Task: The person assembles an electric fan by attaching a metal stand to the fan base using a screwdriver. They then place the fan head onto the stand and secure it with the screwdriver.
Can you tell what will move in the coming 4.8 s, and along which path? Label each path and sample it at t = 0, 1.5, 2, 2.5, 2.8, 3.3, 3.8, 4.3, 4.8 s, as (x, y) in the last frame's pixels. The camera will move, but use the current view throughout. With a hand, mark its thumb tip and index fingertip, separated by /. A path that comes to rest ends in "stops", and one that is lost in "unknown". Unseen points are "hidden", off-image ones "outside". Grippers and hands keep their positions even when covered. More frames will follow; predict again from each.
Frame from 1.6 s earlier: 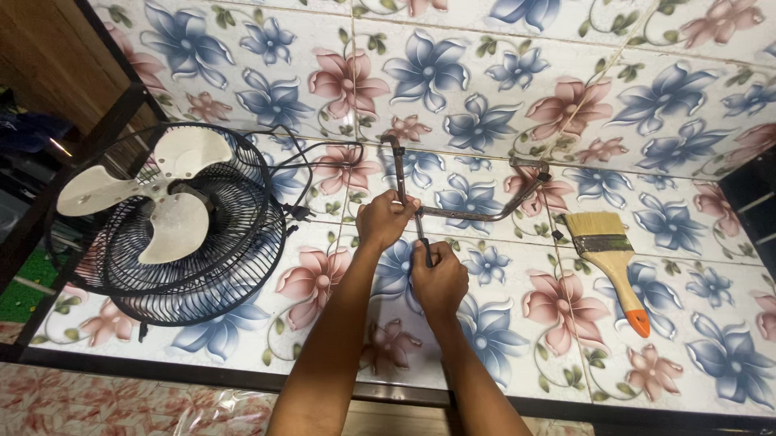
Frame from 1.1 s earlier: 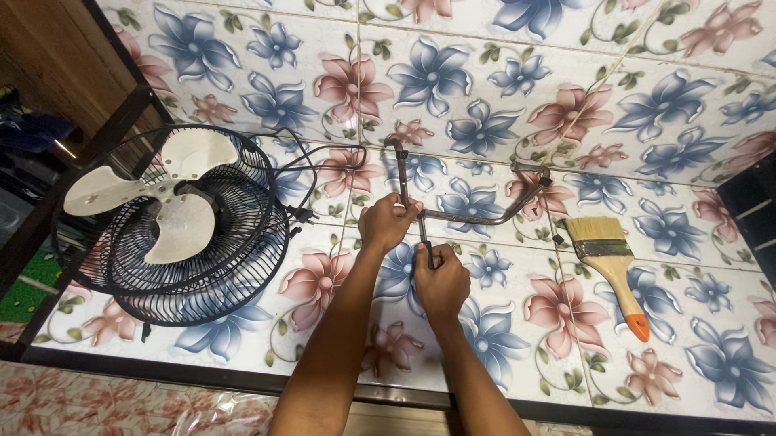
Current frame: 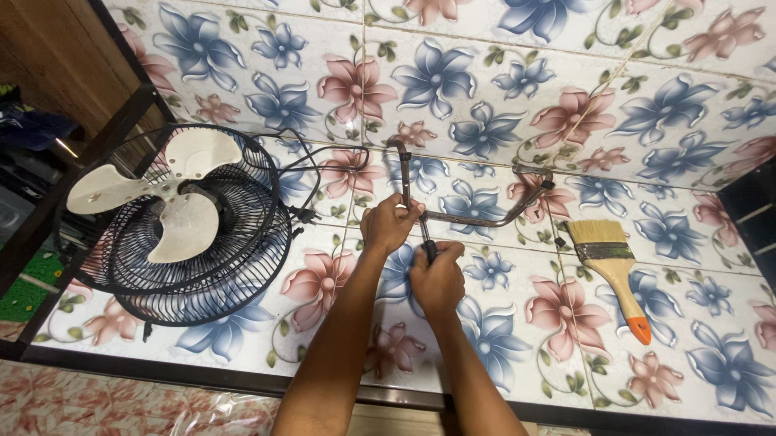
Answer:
black-handled screwdriver: (429, 247) (433, 261) (441, 259) (440, 258) (438, 257) (438, 259) (443, 257) (442, 248) (441, 249)
left hand: (424, 207)/(414, 208) (427, 213)/(417, 214) (430, 228)/(425, 216) (433, 226)/(425, 218) (424, 219)/(426, 213) (428, 234)/(427, 217) stops
right hand: (419, 248)/(443, 248) (431, 260)/(436, 259) (437, 263)/(445, 257) (433, 264)/(442, 257) (433, 263)/(439, 258) (435, 262)/(440, 256) (438, 260)/(448, 250) stops

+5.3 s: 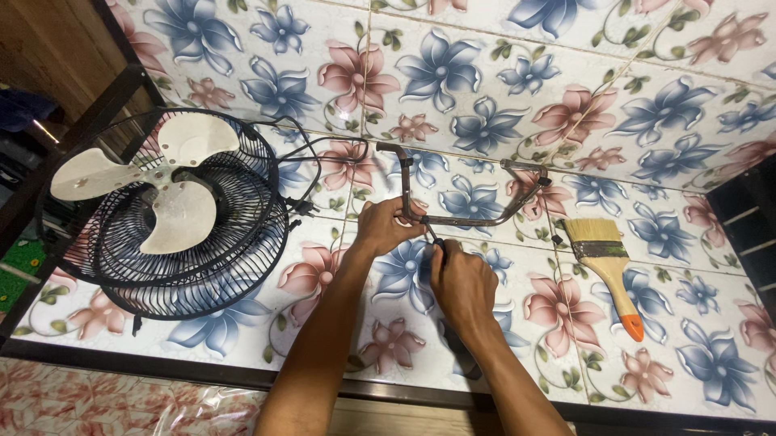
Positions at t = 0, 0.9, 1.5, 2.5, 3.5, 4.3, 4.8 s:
left hand: (427, 231)/(421, 215) (424, 230)/(421, 216) (424, 218)/(420, 215) stops
right hand: (438, 247)/(444, 251) (435, 244)/(449, 241) (433, 253)/(448, 256) (429, 253)/(438, 264) (424, 251)/(421, 273) (432, 243)/(432, 268) (420, 247)/(422, 266)

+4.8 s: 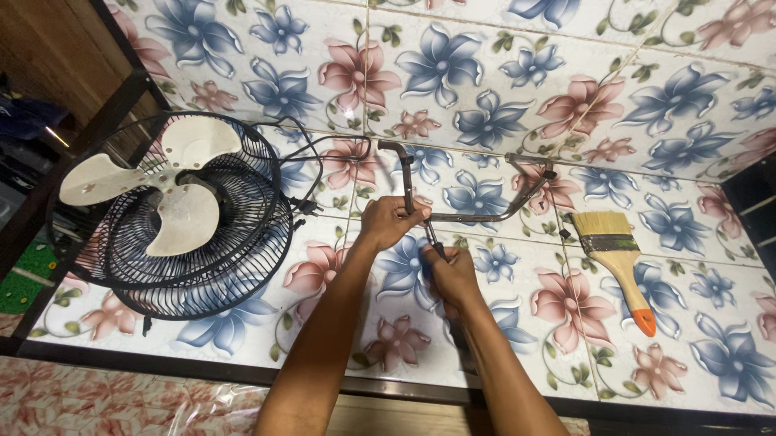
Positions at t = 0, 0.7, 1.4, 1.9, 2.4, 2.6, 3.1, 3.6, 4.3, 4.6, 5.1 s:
right hand: (424, 244)/(426, 263) (437, 237)/(436, 261) (428, 243)/(455, 248) (432, 243)/(453, 251) (439, 239)/(444, 250) (436, 247)/(449, 254) (428, 244)/(451, 245) (441, 243)/(431, 265) (437, 242)/(428, 265) (437, 249)/(449, 255) (436, 244)/(452, 250)

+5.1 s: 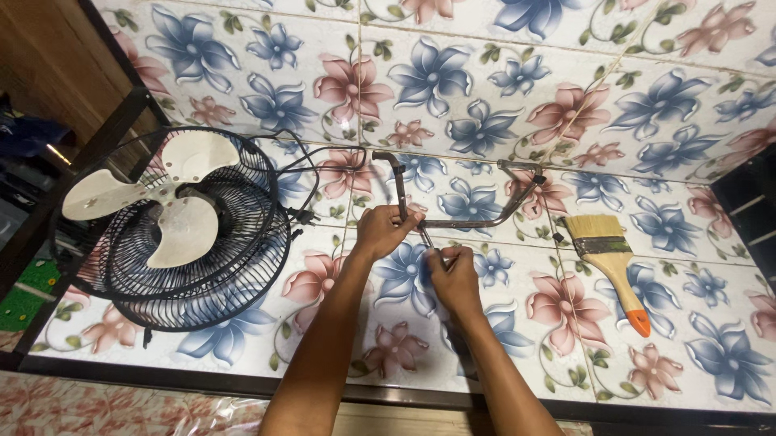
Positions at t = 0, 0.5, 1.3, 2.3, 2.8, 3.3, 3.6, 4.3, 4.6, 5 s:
black-handled screwdriver: (433, 251) (431, 248) (432, 248) (429, 247) (433, 244) (434, 242) (435, 240) (429, 231) (428, 234) (425, 236)
left hand: (423, 217)/(417, 220) (421, 217)/(417, 219) (419, 214)/(418, 215) (420, 217)/(415, 220) (419, 209)/(420, 211) (416, 202)/(403, 220) (415, 204)/(401, 221) (419, 198)/(399, 216) (409, 203)/(399, 216) (416, 265)/(408, 262)
right hand: (431, 250)/(447, 256) (431, 248)/(441, 264) (427, 249)/(434, 250) (435, 239)/(424, 246) (429, 247)/(431, 243) (432, 246)/(438, 238) (433, 243)/(441, 244) (427, 233)/(437, 232) (426, 232)/(439, 236) (427, 229)/(419, 251)

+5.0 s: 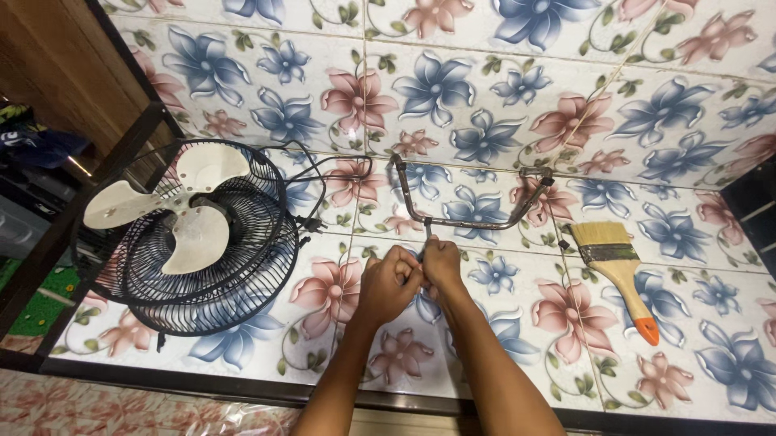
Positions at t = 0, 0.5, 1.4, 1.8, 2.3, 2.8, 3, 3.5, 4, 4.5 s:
black-handled screwdriver: (429, 240) (424, 244) (427, 249) (427, 249) (424, 248) (472, 257) (541, 282) (576, 285) (578, 285) (567, 285)
small black clip: (564, 245) (564, 245) (564, 245) (564, 245) (564, 245) (564, 245) (564, 245) (564, 245) (563, 251) (490, 234)
left hand: (420, 269)/(411, 266) (423, 272)/(411, 259) (432, 282)/(419, 264) (429, 282)/(426, 262) (427, 281)/(432, 257) (423, 265)/(413, 248) (424, 267)/(419, 254) (540, 263)/(547, 245) (570, 256)/(568, 249) (496, 245)/(496, 226)
right hand: (432, 233)/(424, 255) (432, 233)/(419, 240) (425, 249)/(433, 270) (428, 246)/(425, 266) (430, 243)/(423, 266) (470, 258)/(470, 273) (536, 289)/(550, 300) (569, 287)/(572, 295) (568, 288)/(578, 298) (560, 289)/(570, 297)

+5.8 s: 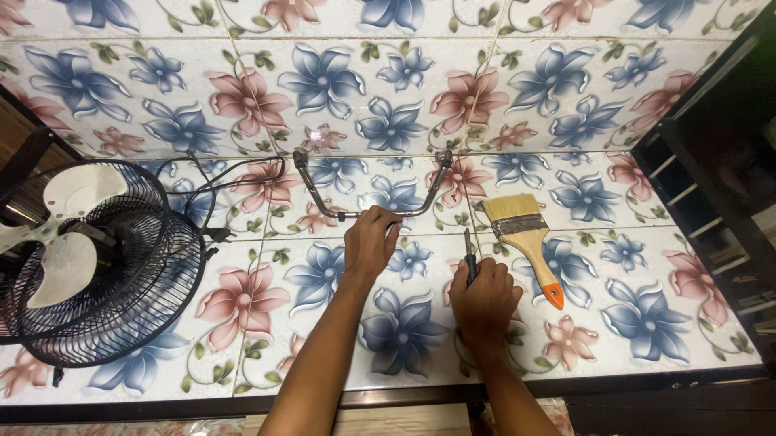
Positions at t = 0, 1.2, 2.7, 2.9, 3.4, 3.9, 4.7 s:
black-handled screwdriver: (470, 259) (467, 260) (467, 259) (467, 259) (468, 260) (450, 257) (417, 245)
left hand: (398, 225)/(399, 220) (401, 228)/(402, 222) (407, 218)/(408, 215) (405, 222)/(408, 213) (390, 223)/(390, 214) (408, 250)/(389, 223) (395, 248)/(388, 223)
right hand: (463, 265)/(480, 270) (462, 266)/(477, 271) (461, 266)/(477, 271) (460, 266)/(477, 273) (461, 266)/(477, 274) (448, 263)/(458, 273) (410, 244)/(422, 253)

